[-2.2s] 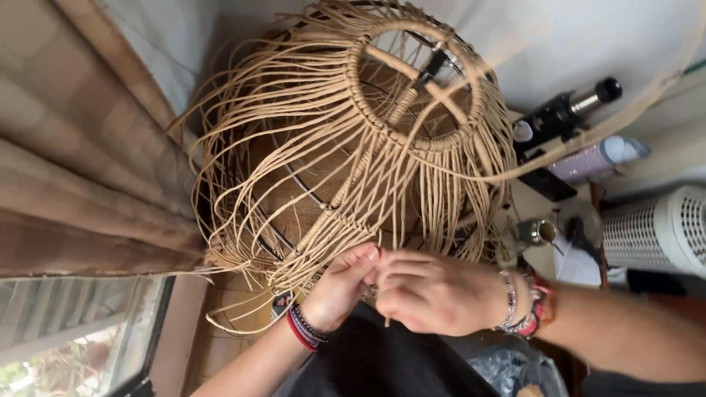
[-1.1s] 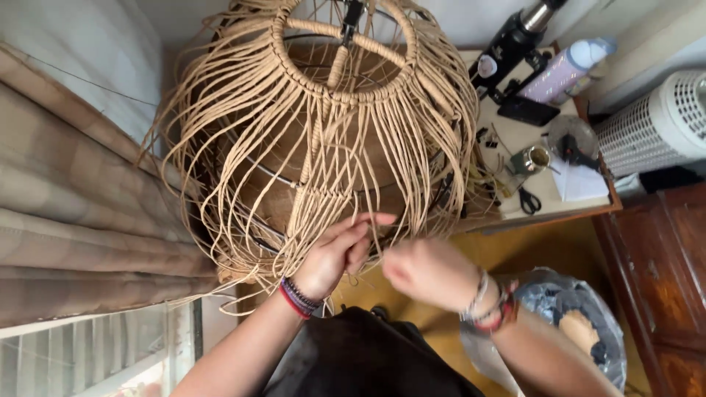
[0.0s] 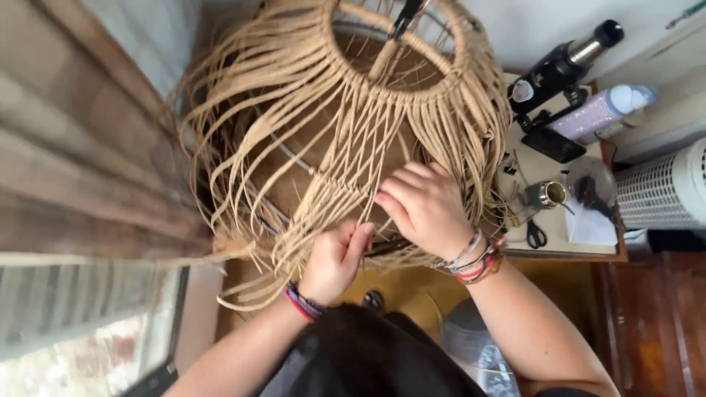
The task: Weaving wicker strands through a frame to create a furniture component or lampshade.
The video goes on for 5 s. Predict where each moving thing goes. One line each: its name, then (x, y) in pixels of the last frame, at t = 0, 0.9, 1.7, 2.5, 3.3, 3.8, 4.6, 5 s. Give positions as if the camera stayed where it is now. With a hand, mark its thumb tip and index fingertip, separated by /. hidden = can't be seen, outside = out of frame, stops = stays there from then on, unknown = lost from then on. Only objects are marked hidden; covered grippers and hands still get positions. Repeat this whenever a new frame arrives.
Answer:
tan wicker strand: (365, 218) (364, 217) (375, 211) (372, 209) (395, 214) (441, 202) (406, 256) (409, 226)
left hand: (370, 227)/(371, 249) (344, 216)/(352, 252) (378, 238)/(372, 256) (376, 230)/(374, 231) (383, 262)/(400, 231) (364, 231)/(380, 247) (388, 261)/(383, 266) (394, 266)/(381, 270)
right hand: (377, 197)/(385, 199) (379, 195)/(383, 193) (381, 192)/(378, 196) (374, 204)/(383, 195) (428, 222)/(450, 236) (510, 276)/(486, 267) (451, 304)/(431, 304) (430, 255)/(404, 232)

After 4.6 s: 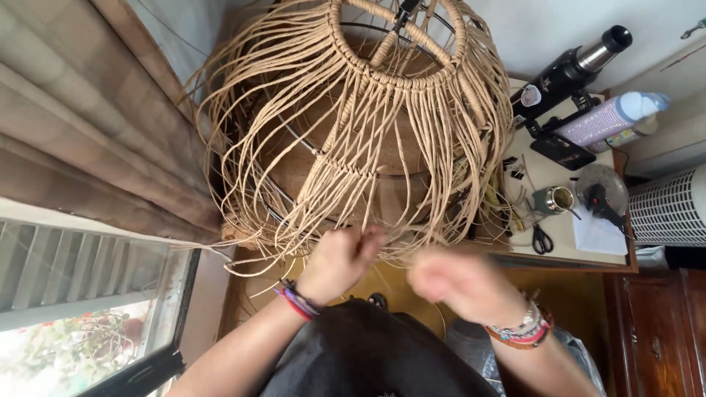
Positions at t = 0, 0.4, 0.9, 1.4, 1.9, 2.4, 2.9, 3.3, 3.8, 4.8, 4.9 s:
tan wicker strand: (397, 234) (402, 206) (436, 199) (416, 214) (422, 214) (410, 222) (402, 223) (391, 234) (380, 217) (365, 200) (364, 198)
left hand: (381, 241)/(377, 247) (388, 247)/(376, 252) (392, 260)/(382, 262) (396, 250)/(384, 262) (400, 255)/(382, 266) (398, 237)/(389, 270) (390, 242)/(379, 265) (387, 240)/(403, 254) (398, 243)/(388, 244) (329, 186)/(320, 190) (329, 189)/(321, 194)
right hand: (436, 277)/(417, 276) (417, 228)/(395, 207) (435, 207)/(452, 202) (416, 243)/(396, 234) (420, 242)/(403, 247) (415, 266)/(407, 265) (416, 264)/(403, 260) (417, 298)/(411, 312) (414, 218)/(398, 208) (373, 213)/(371, 211) (373, 212)/(371, 211)

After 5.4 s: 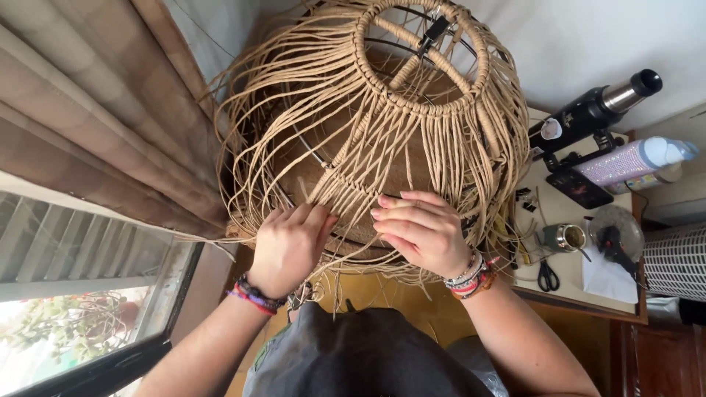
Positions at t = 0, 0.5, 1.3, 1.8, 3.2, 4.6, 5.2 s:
tan wicker strand: (370, 221) (356, 259) (364, 255) (360, 258) (383, 231) (372, 223) (374, 223)
left hand: (334, 217)/(322, 222) (355, 224)/(353, 218) (367, 225)/(359, 219) (352, 262)/(333, 276) (374, 232)/(389, 244) (364, 238)/(368, 257) (371, 236)/(378, 260)
right hand: (378, 233)/(374, 230) (379, 235)/(372, 233) (380, 237)/(376, 234) (381, 236)/(377, 235) (405, 234)/(401, 237) (387, 202)/(387, 207) (380, 203)/(391, 208)

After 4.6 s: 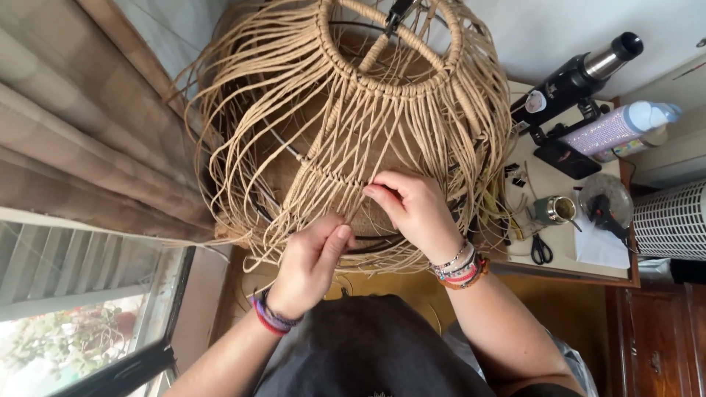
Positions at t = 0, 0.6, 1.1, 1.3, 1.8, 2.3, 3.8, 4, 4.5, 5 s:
tan wicker strand: (353, 212) (356, 211) (361, 207) (358, 205) (360, 201) (359, 217) (438, 164) (368, 235) stops
left hand: (346, 227)/(352, 246) (353, 225)/(362, 249) (351, 233)/(354, 242) (348, 230)/(350, 230) (363, 217)/(367, 223) (375, 243)/(384, 229) (375, 247)/(359, 248) (365, 235)/(374, 268) (379, 235)/(380, 265) (372, 241)/(367, 270)
right hand: (368, 189)/(368, 194) (361, 191)/(372, 195) (366, 197)/(372, 197) (359, 196)/(375, 199) (360, 194)/(367, 207) (412, 176)/(386, 156) (473, 243)/(454, 243) (394, 295)/(383, 300) (386, 299)/(387, 314) (396, 285)/(387, 299)

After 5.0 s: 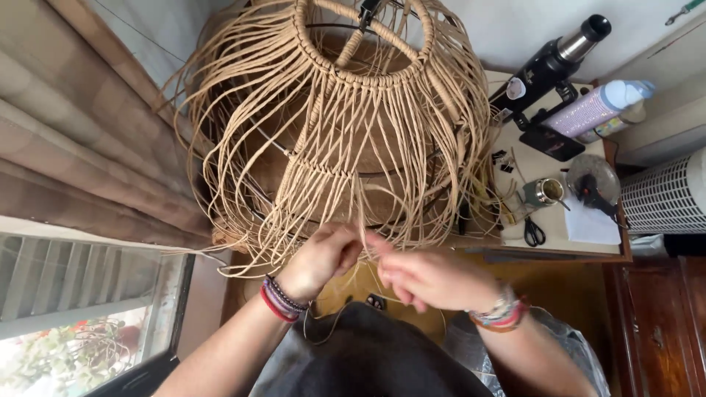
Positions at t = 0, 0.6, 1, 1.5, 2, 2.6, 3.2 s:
tan wicker strand: (362, 224) (361, 222) (368, 216) (367, 198) (388, 191) (410, 209) (380, 215)
left hand: (364, 230)/(361, 258) (358, 218)/(372, 259) (379, 237)/(378, 254) (372, 241)/(364, 250) (346, 225)/(370, 221) (384, 235)/(368, 256) (377, 233)/(371, 257)
right hand: (388, 268)/(381, 283) (378, 284)/(371, 287) (399, 220)/(385, 209) (367, 200)/(374, 176) (402, 201)/(392, 193) (403, 256)/(388, 251) (402, 241)/(390, 216)

